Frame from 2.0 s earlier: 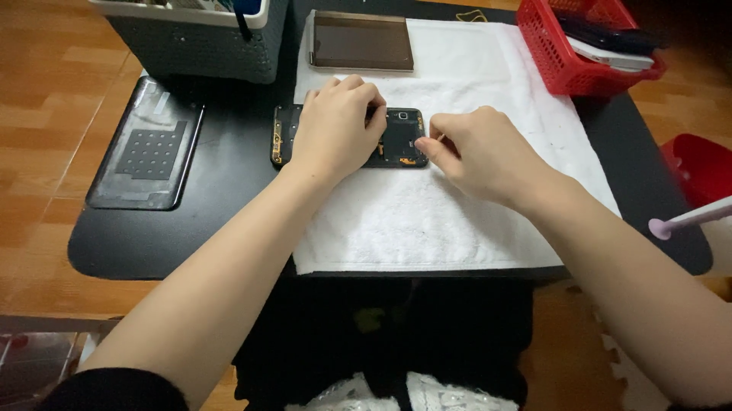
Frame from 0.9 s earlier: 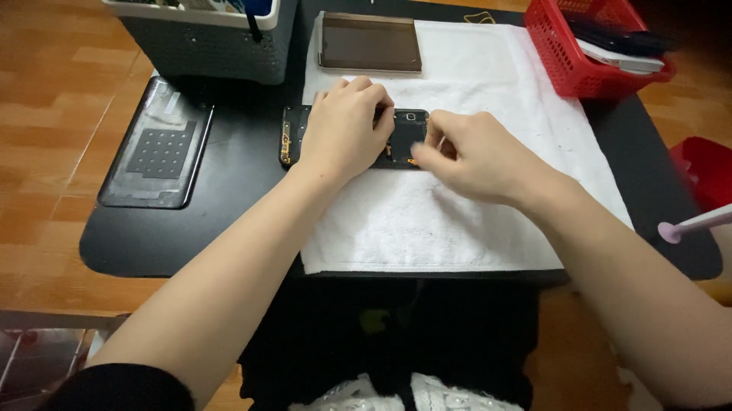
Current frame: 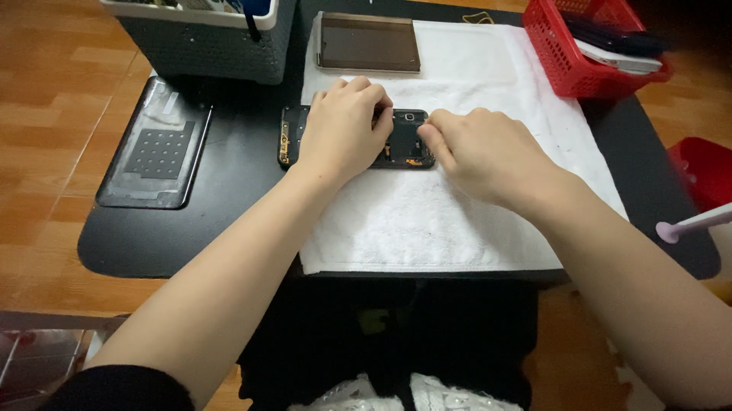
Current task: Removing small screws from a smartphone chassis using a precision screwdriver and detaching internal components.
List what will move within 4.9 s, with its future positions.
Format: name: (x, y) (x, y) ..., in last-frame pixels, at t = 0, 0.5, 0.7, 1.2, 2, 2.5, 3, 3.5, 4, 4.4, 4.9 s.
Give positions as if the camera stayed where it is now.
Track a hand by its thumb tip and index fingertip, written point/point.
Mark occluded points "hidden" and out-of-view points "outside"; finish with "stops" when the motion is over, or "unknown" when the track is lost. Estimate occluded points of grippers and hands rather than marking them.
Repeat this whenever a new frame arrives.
small metal precision screwdriver: hidden hidden hidden hidden hidden (437, 156) (441, 153) (441, 153) (449, 148) (455, 144) (461, 140)
left hand: (383, 110)/(384, 115) (383, 109)/(385, 115) (382, 110)/(385, 114) (383, 110)/(385, 114) (383, 110)/(386, 114) (386, 108)/(389, 108) (415, 159)/(430, 161) (417, 161)/(434, 164) (419, 159)/(428, 161) (418, 160)/(432, 167) (433, 164)/(432, 162)
right hand: (434, 132)/(436, 138) (438, 144)/(426, 125) (440, 144)/(422, 122) (439, 140)/(418, 122) (442, 146)/(418, 123) (442, 140)/(418, 113) (453, 150)/(424, 104) (441, 133)/(418, 104) (432, 145)/(412, 122) (446, 143)/(416, 115) (461, 137)/(444, 117)

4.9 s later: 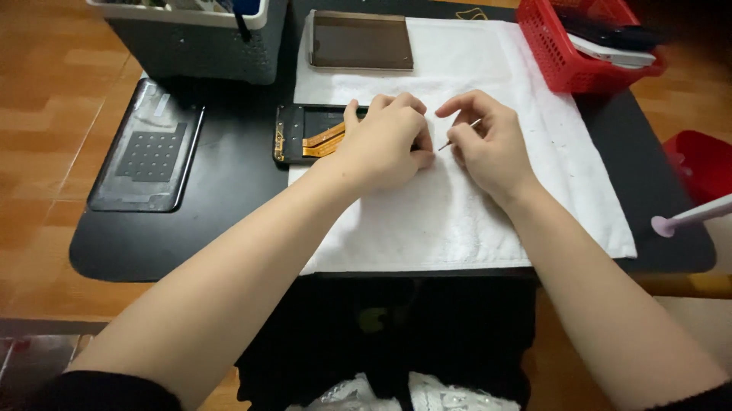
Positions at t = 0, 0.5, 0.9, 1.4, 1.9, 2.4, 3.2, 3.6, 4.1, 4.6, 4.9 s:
small metal precision screwdriver: (455, 137) (463, 133) (468, 136) (464, 134) (465, 133) (472, 94) (391, 87) (388, 98) stops
left hand: (428, 162)/(427, 159) (430, 148)/(428, 134) (430, 151)/(432, 136) (400, 61)/(407, 51) (398, 52)/(396, 47) (350, 88)/(363, 87) (339, 96)/(350, 104) stops
right hand: (455, 134)/(438, 114) (458, 136)/(439, 121) (461, 138)/(441, 119) (459, 132)/(445, 117) (459, 130)/(449, 106) (457, 82)/(453, 98) (380, 79)/(391, 90) (380, 81)/(399, 94) (376, 82)/(393, 97) stops

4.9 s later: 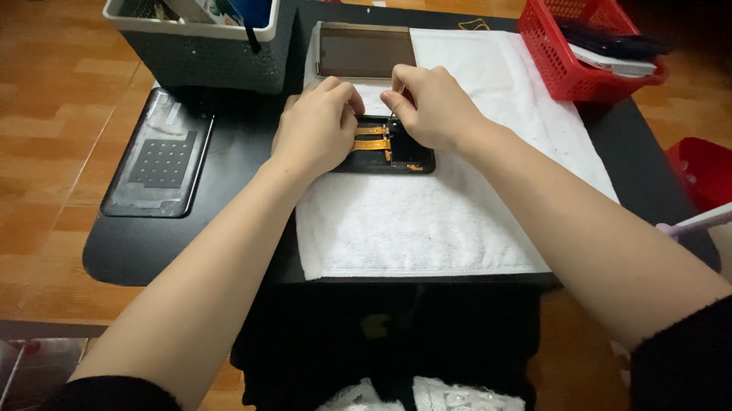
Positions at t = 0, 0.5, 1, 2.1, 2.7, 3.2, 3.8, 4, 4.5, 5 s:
left hand: (346, 106)/(355, 117) (345, 107)/(355, 117) (346, 107)/(356, 118) (348, 108)/(356, 117) (347, 109)/(356, 119) (346, 112)/(356, 120) (397, 136)/(370, 117) (401, 149)/(370, 117) (400, 151)/(386, 118) (400, 152)/(388, 122)
right hand: (385, 97)/(399, 106) (383, 98)/(397, 104) (385, 102)/(395, 107) (380, 89)/(402, 108) (385, 98)/(405, 105) (386, 103)/(406, 104) (398, 105)/(395, 104) (388, 94)/(403, 108) (401, 102)/(387, 94) (390, 91)/(377, 81)

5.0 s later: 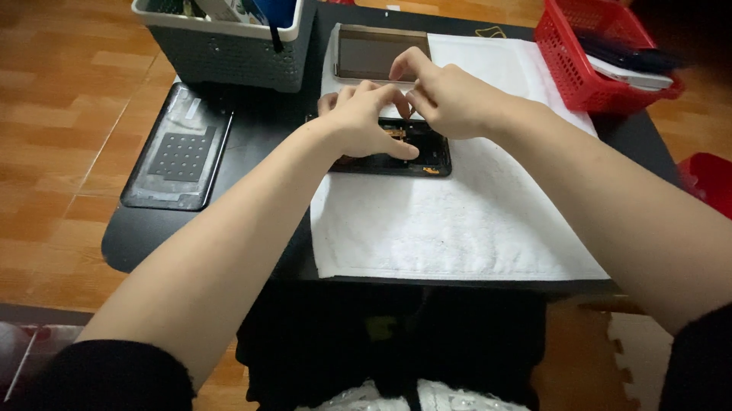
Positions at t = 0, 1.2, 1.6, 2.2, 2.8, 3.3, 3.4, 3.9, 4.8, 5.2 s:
left hand: (416, 154)/(405, 124) (413, 152)/(403, 117) (415, 152)/(405, 122) (415, 152)/(405, 123) (415, 151)/(403, 123) (417, 152)/(403, 118) (416, 152)/(402, 120) (415, 151)/(402, 123) (411, 113)/(397, 110) (407, 76)/(401, 84)
right hand: (410, 93)/(397, 83) (403, 103)/(380, 70) (394, 94)/(380, 50) (413, 96)/(383, 54) (406, 98)/(381, 52) (398, 98)/(375, 59) (397, 103)/(376, 59) (416, 98)/(387, 61) (437, 122)/(423, 93) (436, 122)/(423, 92)

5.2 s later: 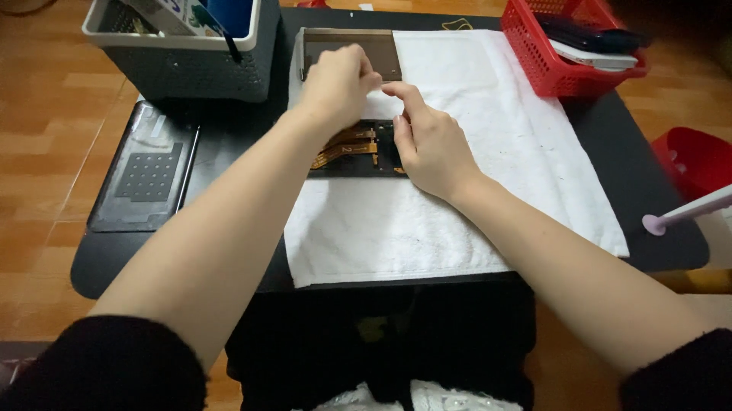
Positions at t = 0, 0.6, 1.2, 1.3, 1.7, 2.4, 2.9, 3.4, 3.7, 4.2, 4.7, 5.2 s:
small metal precision screwdriver: hidden hidden (412, 102) (399, 106) (389, 109) hidden hidden hidden hidden hidden hidden hidden
left hand: (372, 76)/(367, 84) (387, 58)/(387, 54) (350, 104)/(353, 110) (353, 107)/(355, 116) (353, 107)/(354, 115) (353, 113)/(356, 111) stops
right hand: (402, 120)/(386, 92) (404, 120)/(386, 96) (399, 106)/(402, 106) (392, 100)/(394, 107) (376, 101)/(394, 118) (369, 100)/(393, 125) (370, 102)/(389, 126) (370, 104)/(387, 125) (370, 106)/(388, 123) (368, 106)/(386, 124) (367, 111)/(382, 125) (371, 108)/(391, 124)

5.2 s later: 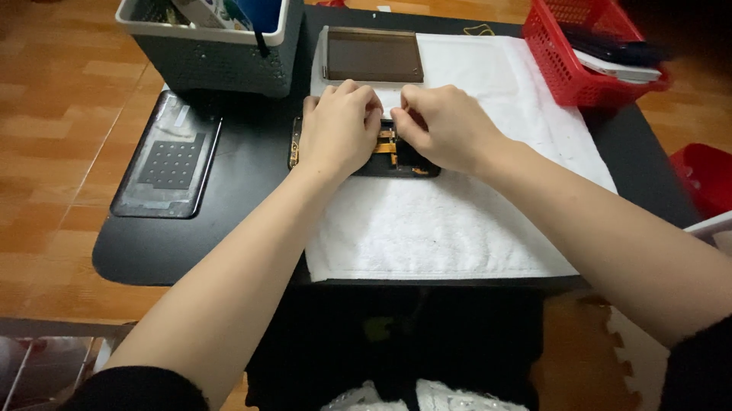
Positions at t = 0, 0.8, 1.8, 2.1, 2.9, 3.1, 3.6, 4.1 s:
right hand: (396, 108)/(414, 125) (393, 114)/(414, 134) (385, 109)/(417, 133) (395, 122)/(405, 128) (387, 117)/(415, 130) (397, 120)/(411, 126) (398, 114)/(391, 113) (402, 122)/(388, 109)

